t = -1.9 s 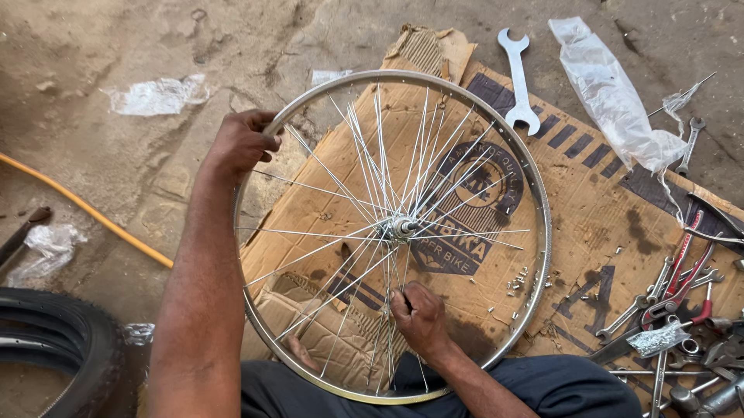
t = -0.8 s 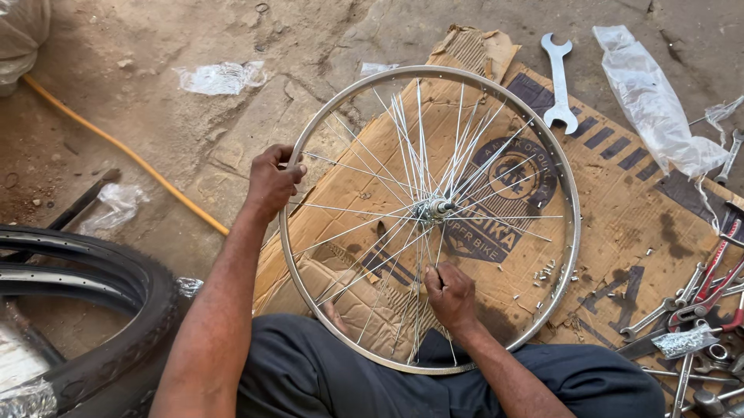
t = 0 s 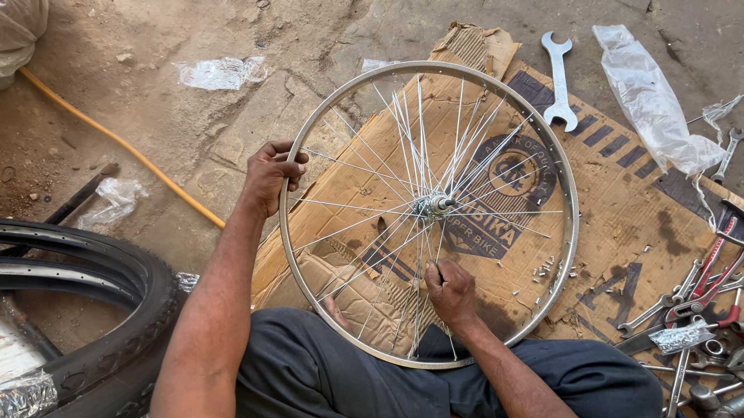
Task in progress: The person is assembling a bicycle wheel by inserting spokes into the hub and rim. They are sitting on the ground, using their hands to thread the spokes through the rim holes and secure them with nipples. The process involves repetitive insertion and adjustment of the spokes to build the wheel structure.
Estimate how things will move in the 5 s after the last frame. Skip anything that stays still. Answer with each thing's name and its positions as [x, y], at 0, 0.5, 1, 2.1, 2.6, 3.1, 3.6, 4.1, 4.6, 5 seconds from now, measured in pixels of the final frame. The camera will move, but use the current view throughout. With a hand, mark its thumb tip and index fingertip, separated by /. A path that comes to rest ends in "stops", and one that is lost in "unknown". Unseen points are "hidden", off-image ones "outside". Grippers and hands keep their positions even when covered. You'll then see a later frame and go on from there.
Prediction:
left hand: [301, 170]/[295, 147] [294, 169]/[298, 158] [296, 217]/[286, 196] [288, 253]/[294, 250] [280, 252]/[284, 250] [285, 255]/[293, 248] [309, 304]/[323, 297] [309, 295]/[316, 281] [296, 225]/[284, 191] [293, 211]/[284, 190]
right hand: [431, 265]/[437, 277] [433, 265]/[439, 277] [432, 265]/[440, 277] [432, 266]/[440, 277] [430, 266]/[439, 278] [430, 266]/[441, 282] [432, 263]/[441, 279] [430, 261]/[435, 278] [427, 297]/[442, 285] [427, 299]/[437, 284]

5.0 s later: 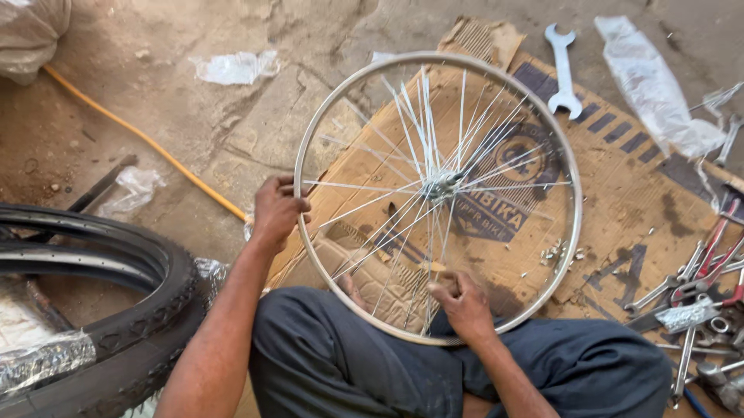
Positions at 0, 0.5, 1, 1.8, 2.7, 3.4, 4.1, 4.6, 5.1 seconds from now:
left hand: [308, 203]/[298, 182] [308, 202]/[304, 184] [311, 161]/[305, 136] [318, 157]/[315, 133] [334, 97]/[339, 79] [372, 56]/[376, 43] [396, 53]/[384, 56] [373, 81]/[383, 64] [445, 269]/[452, 260]
right hand: [438, 288]/[447, 275] [470, 264]/[466, 268] [463, 262]/[458, 262] [449, 261]/[446, 257] [445, 266]/[443, 262] [443, 267]/[441, 264] [443, 267]/[441, 269] [443, 269]/[441, 273] [454, 261]/[450, 257]

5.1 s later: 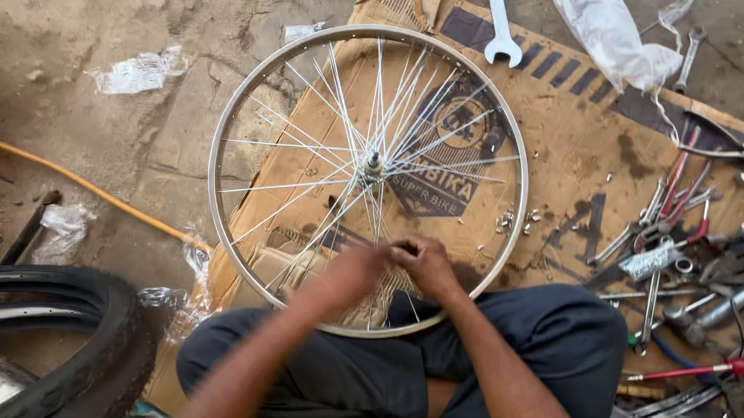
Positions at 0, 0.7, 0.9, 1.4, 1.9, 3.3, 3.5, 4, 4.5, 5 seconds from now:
silver spoked bicycle wheel: [369, 178] [373, 191] [373, 188] [364, 179] [366, 185] [362, 185] [366, 184] [364, 182] [372, 177] [358, 163]
left hand: [381, 265]/[388, 253] [421, 313]/[418, 310] [425, 322]/[421, 320] [428, 310]/[419, 307] [435, 308]/[423, 306] [354, 208]/[345, 212] [385, 210]/[357, 201] [387, 194]/[380, 195] [390, 196]/[382, 187] [374, 181]/[363, 162]
right hand: [394, 252]/[392, 247] [502, 225]/[508, 223] [511, 223]/[520, 211] [501, 223]/[511, 205] [501, 220]/[510, 204] [495, 219]/[504, 209] [498, 217]/[505, 213] [493, 227]/[500, 220] [495, 226]/[501, 221] [471, 225]/[475, 233]

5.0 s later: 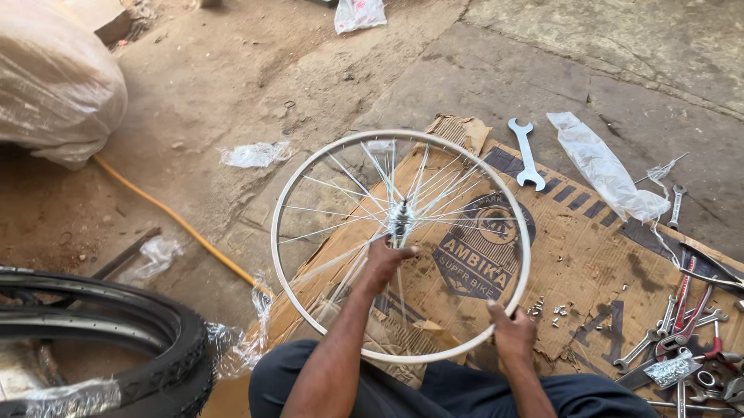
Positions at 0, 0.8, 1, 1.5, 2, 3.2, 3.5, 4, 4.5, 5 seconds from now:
silver spoked bicycle wheel: [401, 239] [395, 241] [394, 242] [392, 237] [387, 240] stops
left hand: [416, 252]/[406, 238] [430, 282]/[418, 272] [432, 274]/[420, 264] [423, 267]/[415, 258] [412, 256]/[412, 257] [407, 259]/[400, 263] stops
right hand: [491, 303]/[494, 312] [481, 306]/[491, 313] [480, 308]/[490, 314] [462, 258]/[478, 235] [438, 261]/[434, 258] [435, 210]/[431, 214] [437, 204]/[438, 202] [459, 218]/[456, 217] [425, 211]/[423, 206] [439, 216]/[434, 221]

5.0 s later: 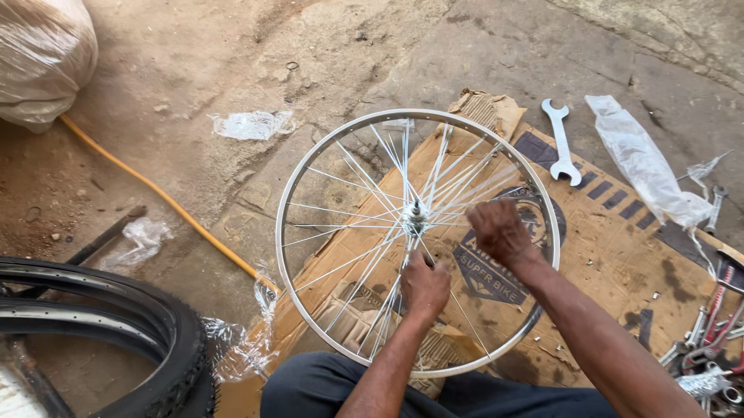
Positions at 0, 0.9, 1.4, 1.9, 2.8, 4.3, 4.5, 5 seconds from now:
left hand: [441, 262]/[431, 267] [460, 307]/[457, 312] [465, 337]/[453, 336] [487, 337]/[480, 330] [496, 332]/[485, 320] [498, 326]/[493, 323] [498, 326]/[493, 322] [493, 326]/[483, 319]
right hand: [480, 214]/[474, 218] [594, 312]/[612, 298] [555, 306]/[582, 289] [547, 312]/[555, 303] [580, 319]/[570, 308] [506, 360]/[514, 355] [502, 358]/[509, 356] [496, 361]/[503, 360]

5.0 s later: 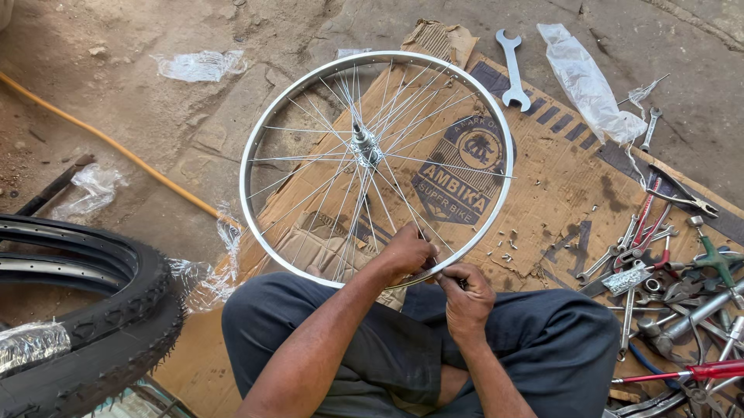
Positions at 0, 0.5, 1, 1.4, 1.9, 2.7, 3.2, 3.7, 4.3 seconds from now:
left hand: [436, 246]/[429, 242] [437, 243]/[428, 242] [443, 243]/[435, 244] [442, 242]/[437, 243] [440, 240]/[435, 240] [448, 248]/[439, 252] [446, 255]/[445, 257] [449, 248]/[431, 263] [438, 249]/[432, 254]
right hand: [440, 274]/[445, 272] [443, 273]/[447, 270] [446, 268]/[452, 264] [445, 266]/[450, 260] [443, 266]/[445, 259] [448, 263]/[451, 257] [451, 266]/[451, 260] [454, 263]/[454, 259] [495, 246]/[494, 237]

